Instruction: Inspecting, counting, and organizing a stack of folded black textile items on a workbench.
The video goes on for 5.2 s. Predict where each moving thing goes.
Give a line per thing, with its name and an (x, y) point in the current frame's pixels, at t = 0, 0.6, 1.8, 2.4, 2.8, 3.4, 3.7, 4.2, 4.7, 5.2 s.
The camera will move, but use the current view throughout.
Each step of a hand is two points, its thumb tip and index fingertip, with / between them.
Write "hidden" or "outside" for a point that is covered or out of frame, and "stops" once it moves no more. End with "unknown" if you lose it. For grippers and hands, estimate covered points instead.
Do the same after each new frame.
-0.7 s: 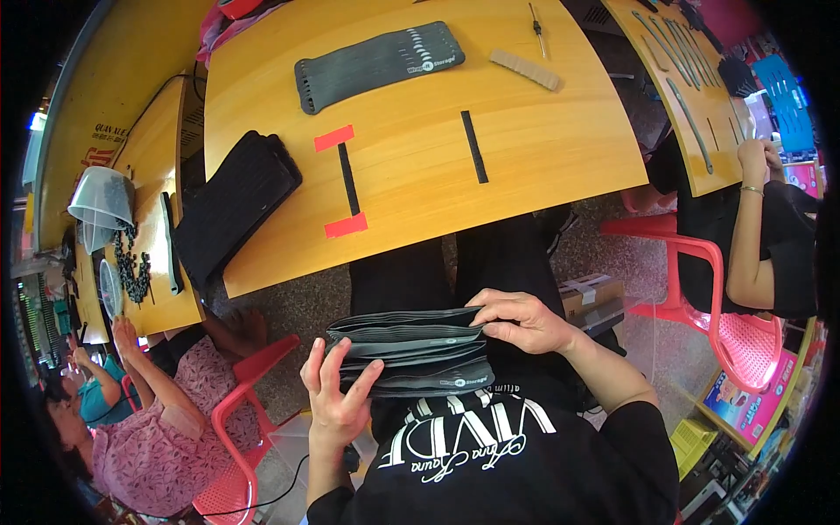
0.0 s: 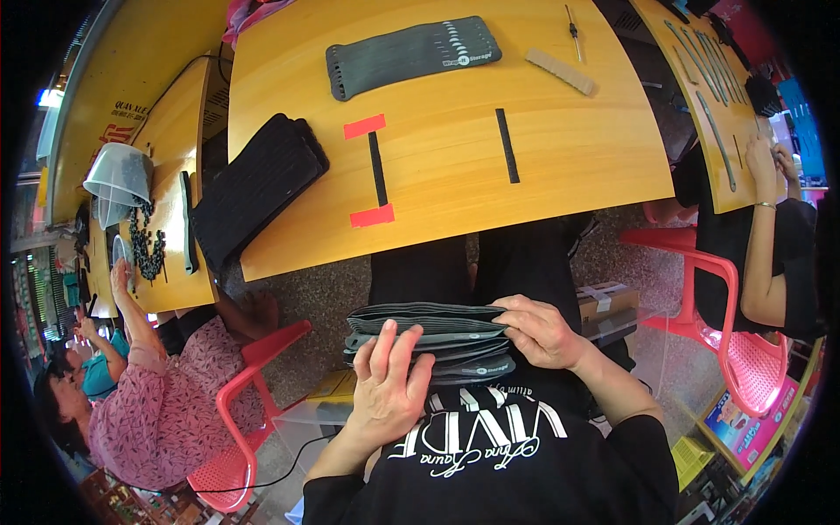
left hand: (417, 382)/(426, 358) (426, 393)/(424, 373) (421, 387)/(429, 364) (422, 385)/(427, 367) (423, 387)/(426, 379) (421, 387)/(434, 369) (421, 386)/(434, 369) (423, 386)/(437, 375) (430, 388)/(445, 379) (426, 384)/(444, 376)
right hand: (504, 334)/(499, 322) (506, 317)/(500, 311) (494, 363)/(497, 323) (486, 357)/(488, 319) (489, 327)/(486, 313) (490, 338)/(472, 325) (490, 361)/(473, 328) (480, 347)/(470, 324) (480, 344)/(463, 322) (466, 379)/(461, 318)

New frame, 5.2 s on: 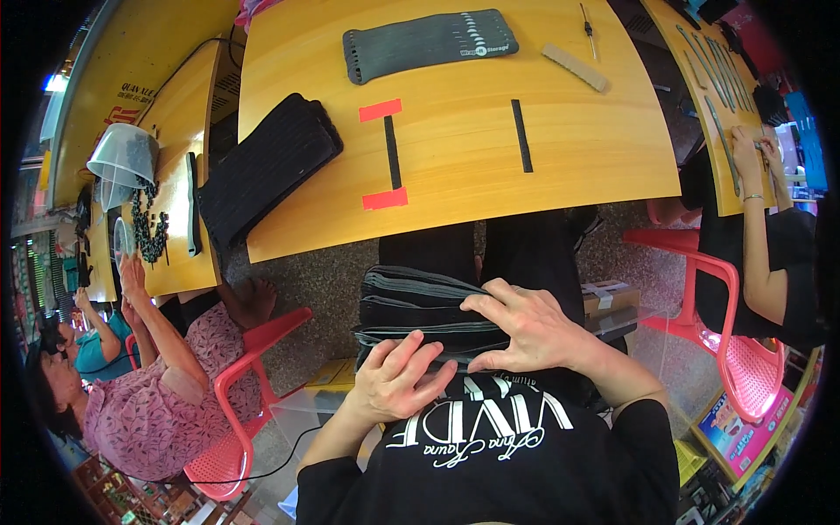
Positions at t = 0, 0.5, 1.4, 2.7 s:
stack of black and gray fabric pieces: (433, 322) (436, 325) (436, 312) (432, 296)
left hand: (432, 373)/(451, 365) (440, 389)/(449, 380) (439, 374)/(446, 356) (395, 314)/(380, 275)
right hand: (473, 368)/(470, 307) (480, 331)/(474, 302) (483, 324)/(474, 294) (479, 348)/(489, 264)

